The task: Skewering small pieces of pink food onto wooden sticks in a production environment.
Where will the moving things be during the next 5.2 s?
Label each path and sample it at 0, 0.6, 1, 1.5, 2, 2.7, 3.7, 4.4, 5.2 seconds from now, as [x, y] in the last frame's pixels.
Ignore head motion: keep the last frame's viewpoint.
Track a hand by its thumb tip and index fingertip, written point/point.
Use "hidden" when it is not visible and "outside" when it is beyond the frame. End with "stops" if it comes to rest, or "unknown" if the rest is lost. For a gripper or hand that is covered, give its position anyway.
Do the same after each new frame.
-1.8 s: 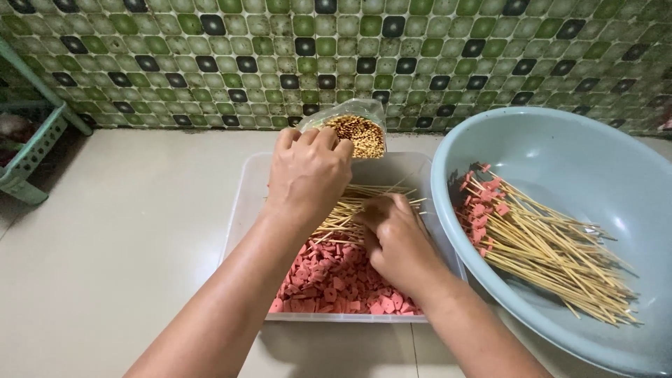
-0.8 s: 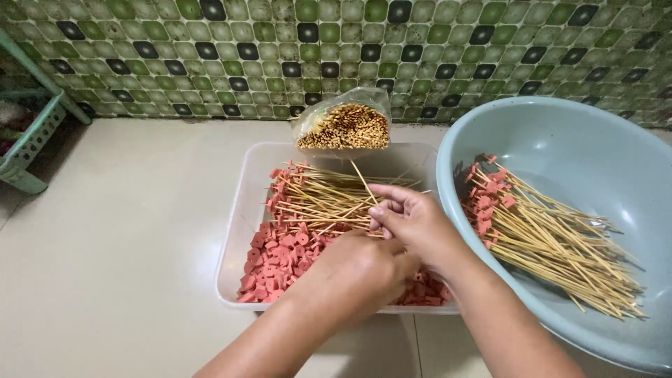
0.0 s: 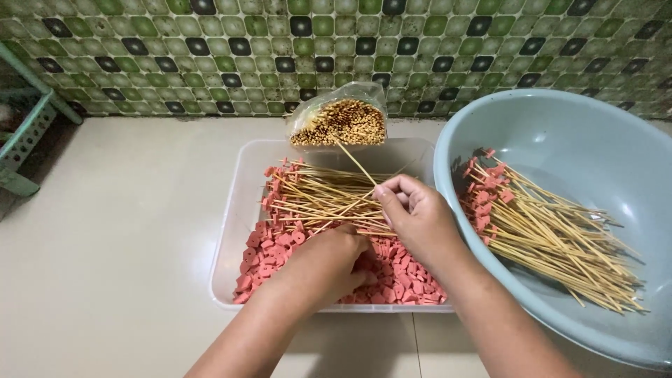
thin wooden skewer: [376, 185] [371, 185] [366, 189] [366, 191] [346, 201] [346, 198] [347, 199] [345, 203] hidden
small pink food slice: hidden hidden hidden hidden [302, 185] [291, 180] [300, 184] [286, 181] hidden
left hand: [364, 278]/[363, 263] [357, 286]/[369, 279] [359, 273]/[373, 278] [378, 280]/[379, 277] [301, 184]/[303, 185] [289, 180]/[291, 184] [302, 195]/[298, 176] [283, 187]/[279, 168] [306, 159]/[310, 151]
right hand: [379, 195]/[373, 202] [377, 196]/[372, 206] [376, 200]/[370, 207] [374, 202]/[368, 209] [365, 220]/[339, 201] [368, 220]/[342, 200] [369, 222]/[341, 201] [375, 215]/[360, 216] [368, 216]/[359, 205]

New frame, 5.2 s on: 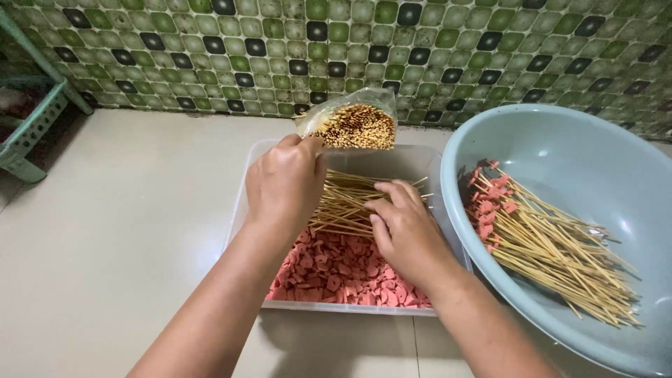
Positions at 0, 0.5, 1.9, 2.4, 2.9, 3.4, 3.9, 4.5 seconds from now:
left hand: [316, 158]/[320, 151] [308, 145]/[308, 151] [393, 281]/[394, 286] [404, 293]/[390, 289] [372, 292]/[396, 286] [359, 275]/[367, 280] [365, 291]/[376, 287] [343, 278]/[362, 272]
right hand: [375, 218]/[367, 207] [375, 220]/[366, 212] [374, 205]/[358, 200] [382, 198]/[365, 194] [382, 199]/[365, 193] [384, 200]/[371, 199] stops

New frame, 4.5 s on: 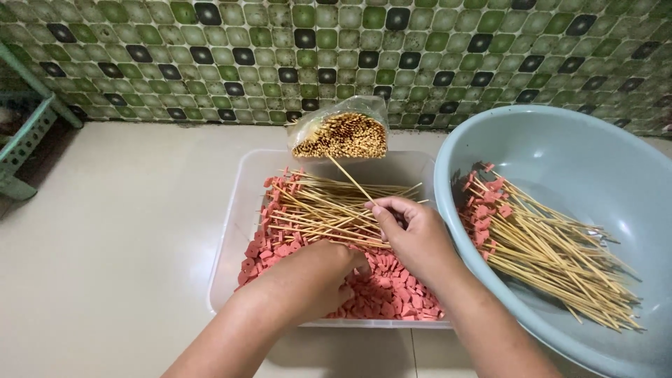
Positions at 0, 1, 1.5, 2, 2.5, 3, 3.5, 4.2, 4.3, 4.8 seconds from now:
thin wooden skewer: [371, 200] [369, 201] [371, 201] [369, 200] [346, 202] [339, 209] stops
small pink food slice: hidden hidden hidden [348, 257] [294, 179] [290, 182] [288, 183] stops
left hand: [337, 291]/[357, 284] [348, 290]/[364, 284] [344, 301]/[364, 278] [340, 271]/[359, 240] [295, 189]/[284, 172] [288, 186]/[276, 170] [286, 191]/[279, 173] [283, 194]/[284, 176] [284, 195]/[284, 177] [286, 197]/[278, 179]
right hand: [377, 212]/[366, 209] [376, 213]/[366, 210] [376, 213]/[365, 210] [378, 214]/[365, 208] [369, 227]/[340, 199] [367, 237]/[338, 212] stops

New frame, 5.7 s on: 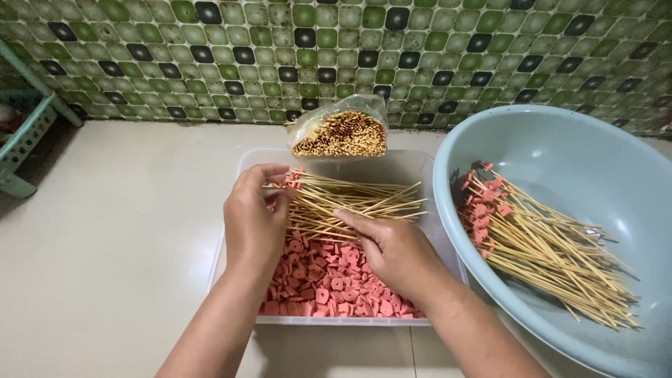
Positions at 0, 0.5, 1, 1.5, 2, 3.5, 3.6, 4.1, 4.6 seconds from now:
thin wooden skewer: hidden hidden hidden hidden hidden hidden [363, 193] [355, 179] [414, 182]
left hand: [288, 193]/[285, 169] [294, 183]/[292, 184] [323, 219]/[321, 213] [317, 222]/[319, 216] [320, 170]/[321, 151] [347, 174]/[343, 182] [368, 200]/[366, 203] [398, 294]/[385, 297] [340, 250]/[354, 223]
right hand: [370, 241]/[337, 218] [370, 236]/[339, 213] [367, 241]/[339, 222] [373, 232]/[350, 222] [377, 230]/[359, 217] [372, 221]/[354, 211] [372, 207]/[358, 190] [361, 212]/[343, 183] [394, 191]/[392, 179]

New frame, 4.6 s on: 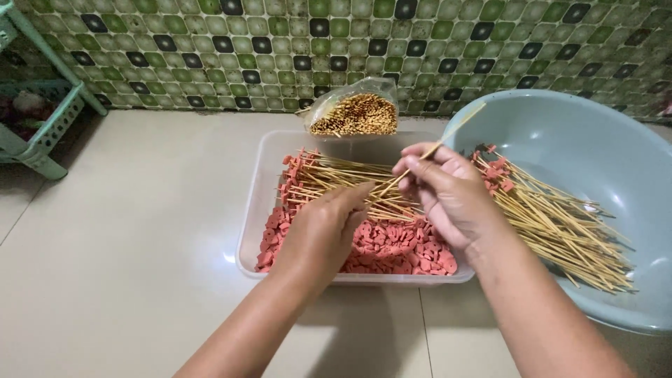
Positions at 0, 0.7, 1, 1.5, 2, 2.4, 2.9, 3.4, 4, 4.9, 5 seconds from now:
thin wooden skewer: [428, 152] [389, 197] [384, 202] [380, 202] stops
left hand: [360, 214]/[374, 189] [307, 200]/[326, 195] [351, 242]/[353, 229] [338, 259]/[358, 263] [344, 259]/[349, 248] [353, 254]/[360, 247] [358, 251]/[361, 246] [363, 267]/[369, 261] [356, 259]/[370, 258] [388, 258]/[374, 248] [388, 264]/[380, 253]
right hand: [410, 160]/[408, 150] [389, 210]/[370, 198] [389, 208]/[376, 203] [383, 209]/[372, 204] [383, 208]/[372, 203] [382, 207]/[370, 202] [381, 208]/[369, 203] [385, 207]/[372, 194] stops

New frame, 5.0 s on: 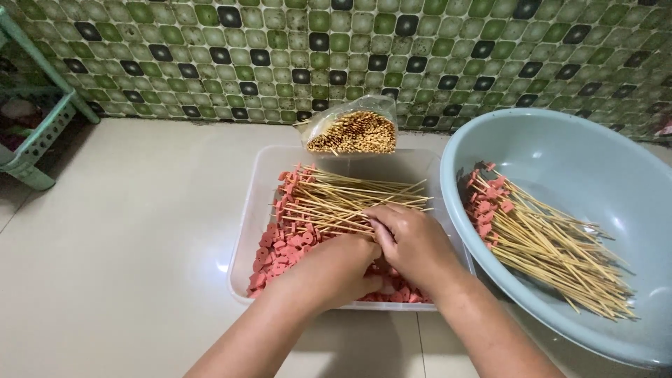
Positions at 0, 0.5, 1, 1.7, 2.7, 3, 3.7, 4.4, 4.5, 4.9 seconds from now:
thin wooden skewer: [374, 218] [372, 218] [373, 217] [374, 216] [374, 215] [374, 215] [360, 201] [355, 209] stops
left hand: [382, 288]/[374, 275] [369, 298]/[388, 292] [364, 287]/[380, 290] [369, 285]/[376, 279] [349, 281]/[376, 284] [362, 289]/[377, 281] [314, 189]/[301, 180] [300, 185]/[295, 173] [302, 190]/[298, 176] [308, 192]/[302, 179]
right hand: [381, 229]/[368, 210] [380, 228]/[368, 212] [379, 229]/[367, 211] [381, 227]/[368, 209] [380, 227]/[368, 210] [381, 226]/[369, 209] [381, 226]/[360, 205] [379, 235]/[354, 212] stops

